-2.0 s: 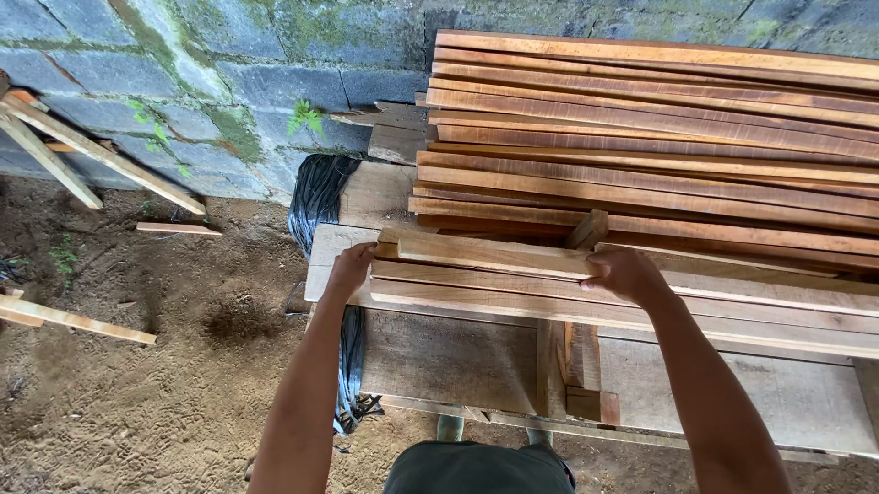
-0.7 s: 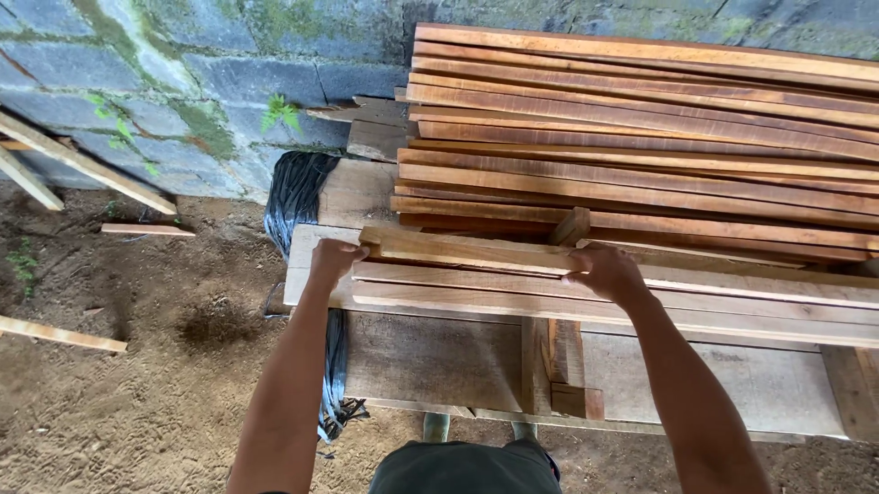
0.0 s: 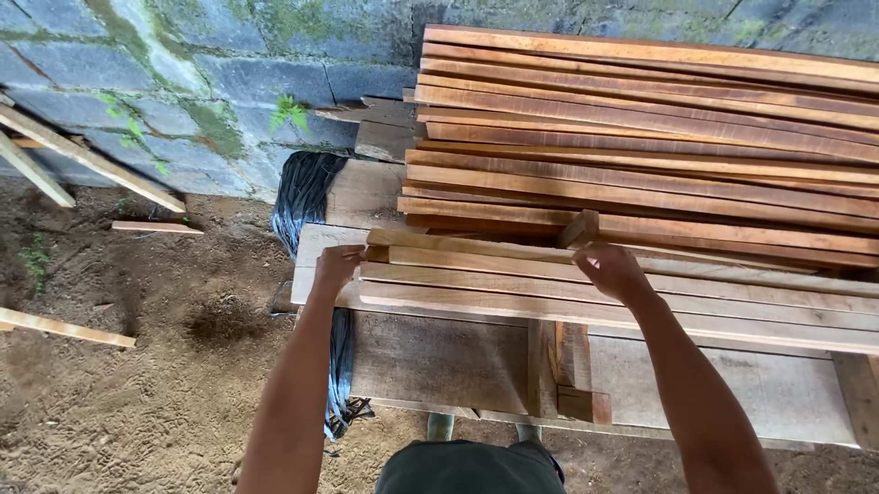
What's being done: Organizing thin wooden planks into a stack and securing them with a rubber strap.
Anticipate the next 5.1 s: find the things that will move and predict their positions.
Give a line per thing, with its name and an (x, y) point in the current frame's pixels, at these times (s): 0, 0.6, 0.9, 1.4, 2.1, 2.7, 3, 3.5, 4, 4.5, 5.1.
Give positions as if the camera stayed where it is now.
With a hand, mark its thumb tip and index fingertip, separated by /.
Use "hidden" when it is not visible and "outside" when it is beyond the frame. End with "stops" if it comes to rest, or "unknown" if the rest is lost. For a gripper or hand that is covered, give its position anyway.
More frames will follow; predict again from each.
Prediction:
left hand: (365, 258)/(362, 252) (365, 258)/(363, 253) (366, 253)/(368, 255) (370, 241)/(367, 261) (371, 229)/(368, 241) (368, 230)/(368, 241) (375, 238)/(374, 248) (372, 233)/(375, 246) (363, 238)/(373, 239) (363, 230)/(368, 243) (373, 238)/(376, 216)
right hand: (577, 261)/(575, 260) (549, 278)/(552, 265) (527, 278)/(533, 264) (529, 274)/(530, 266) (516, 260)/(521, 240) (528, 262)/(532, 249) (528, 260)/(531, 244) (524, 262)/(525, 243) (517, 260)/(522, 240) (507, 264)/(512, 243) (508, 280)/(508, 241)

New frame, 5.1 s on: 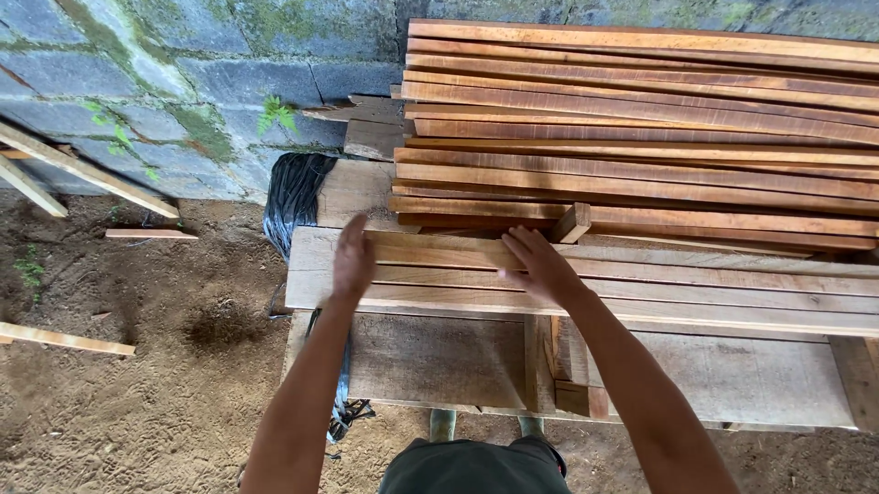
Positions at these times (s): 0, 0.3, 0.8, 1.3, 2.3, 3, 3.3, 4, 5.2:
pale wooden plank bundle: (684, 314) (678, 305) (679, 309) (675, 311) (646, 311) stops
left hand: (365, 238)/(367, 215) (434, 270)/(421, 230) (435, 272)/(418, 228) (446, 294)/(413, 230) (559, 326)/(579, 269) (563, 324)/(584, 256) (594, 325)/(602, 258) (619, 321)/(647, 258) (617, 324)/(636, 259)
right hand: (504, 276)/(503, 237) (499, 293)/(498, 239) (496, 287)/(496, 236) (555, 318)/(555, 258) (580, 317)/(599, 261) (730, 336)/(749, 274) (737, 337)/(764, 274) (785, 328)/(808, 275) (775, 327)/(808, 276)

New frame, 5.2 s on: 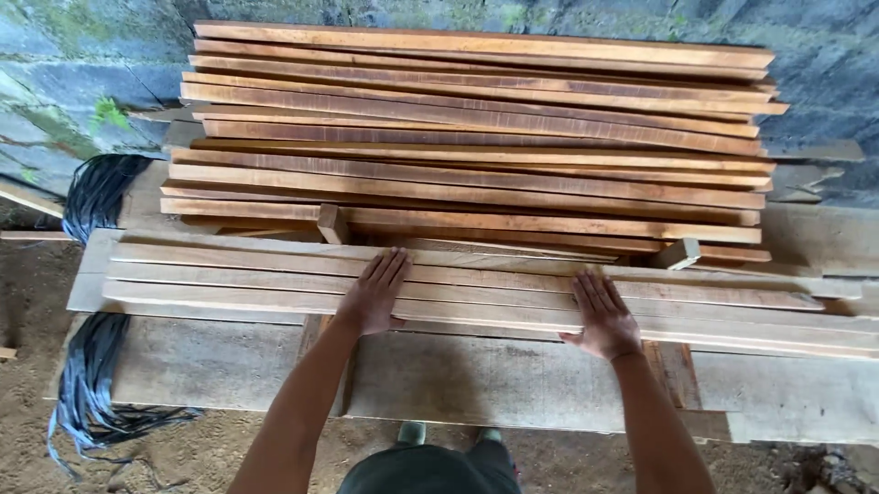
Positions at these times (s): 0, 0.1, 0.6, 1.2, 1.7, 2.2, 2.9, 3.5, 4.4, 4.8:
pale wooden plank bundle: (481, 314) (481, 314) (481, 314) (481, 314) (481, 314) (487, 297) (488, 305) (491, 312) (482, 327) (480, 339)
left hand: (402, 326)/(410, 260) (400, 327)/(410, 261) (362, 326)/(391, 254) (350, 313)/(378, 248) (427, 342)/(412, 294) (384, 291)/(385, 301) (379, 294)/(380, 301) (388, 314)/(384, 285) (374, 331)/(374, 314) (372, 344)/(373, 323)
right hand: (557, 329)/(571, 277) (556, 329)/(570, 278) (618, 339)/(605, 274) (635, 343)/(624, 271) (609, 341)/(629, 321) (647, 303)/(630, 322) (651, 314)/(637, 322) (621, 328)/(632, 310) (609, 355)/(609, 331) (609, 365)/(606, 340)

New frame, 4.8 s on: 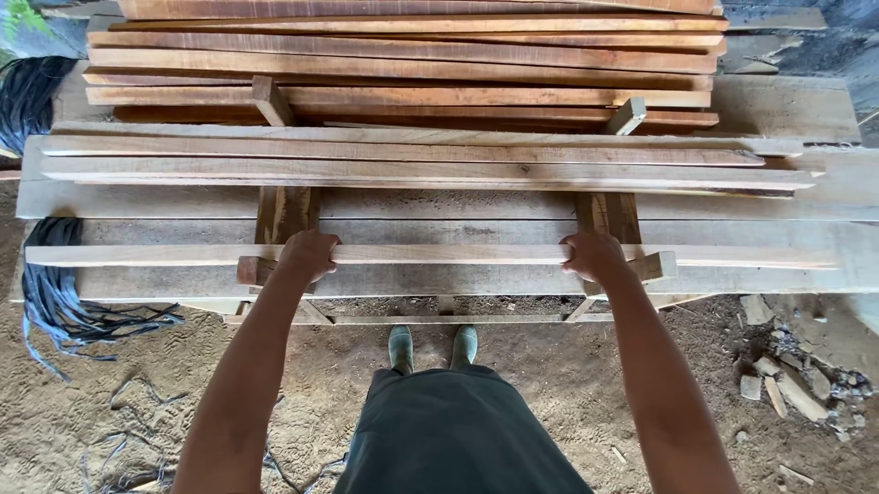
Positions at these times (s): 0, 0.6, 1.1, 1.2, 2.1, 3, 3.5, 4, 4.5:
left hand: (333, 267)/(333, 247) (435, 267)/(433, 256) (317, 261)/(329, 246) (320, 263)/(329, 250) (361, 240)/(337, 259) (362, 245)/(336, 268) (363, 238)/(339, 245) (322, 194)/(332, 203) (325, 199)/(329, 207)
right hand: (565, 268)/(564, 246) (467, 270)/(463, 254) (590, 271)/(590, 256) (591, 270)/(590, 254) (547, 248)/(564, 253) (547, 249)/(556, 250) (549, 236)/(559, 229) (589, 183)/(584, 202) (587, 187)/(579, 202)

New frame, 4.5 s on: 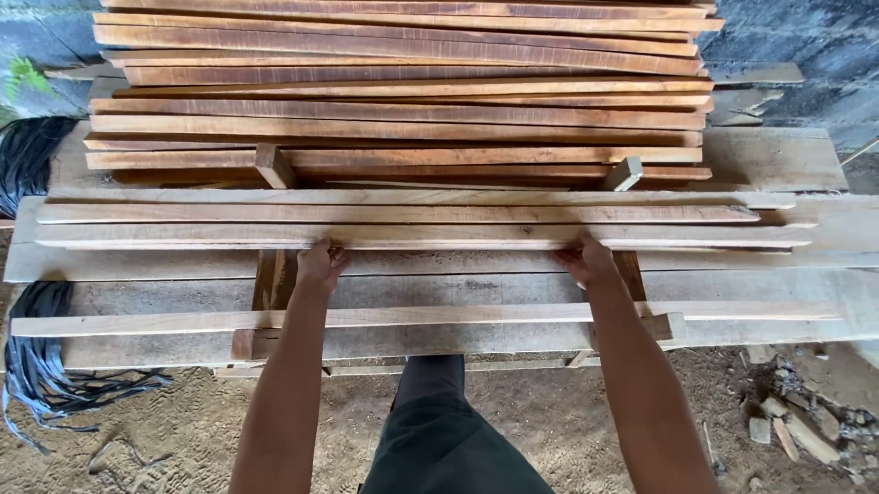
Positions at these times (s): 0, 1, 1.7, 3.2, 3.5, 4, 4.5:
pale knotted wooden plank bundle: (431, 235) (430, 240) (431, 250) (426, 258) (427, 273) stops
left hand: (324, 239)/(327, 246) (307, 240)/(276, 256) (325, 269)/(314, 252) (332, 249)/(315, 268) (333, 263)/(315, 285) (326, 269)/(311, 294) (326, 264)/(318, 280)
right hand: (586, 224)/(578, 238) (617, 233)/(638, 242) (543, 278)/(548, 242) (544, 239)/(547, 243) (544, 253)/(550, 258) (547, 261)/(553, 277) (541, 263)/(562, 272)

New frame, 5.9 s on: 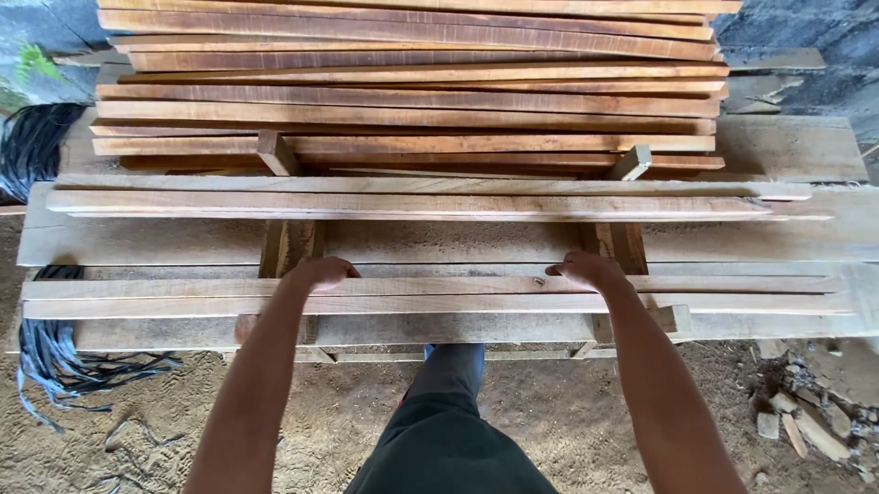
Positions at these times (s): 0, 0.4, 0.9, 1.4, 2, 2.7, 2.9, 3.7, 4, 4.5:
pinkish wooden plank bundle: (423, 203) (423, 203) (423, 203) (423, 203) (422, 199) (419, 203) (423, 203) (416, 207) (413, 217) (411, 219)
left hand: (339, 271)/(360, 281) (377, 265)/(359, 275) (377, 267)/(358, 275) (361, 210)/(352, 227) (334, 203)/(339, 214) (335, 203)/(341, 216) (336, 202)/(339, 218) (334, 207)/(337, 217) (335, 217)/(336, 225) (332, 218)/(334, 228)
right hand: (549, 264)/(559, 271) (522, 258)/(547, 284) (519, 259)/(545, 284) (573, 198)/(572, 221) (580, 199)/(572, 214) (581, 199)/(577, 204) (583, 196)/(579, 202) (578, 200)/(575, 210) (580, 206)/(576, 216) (578, 208)/(573, 223)

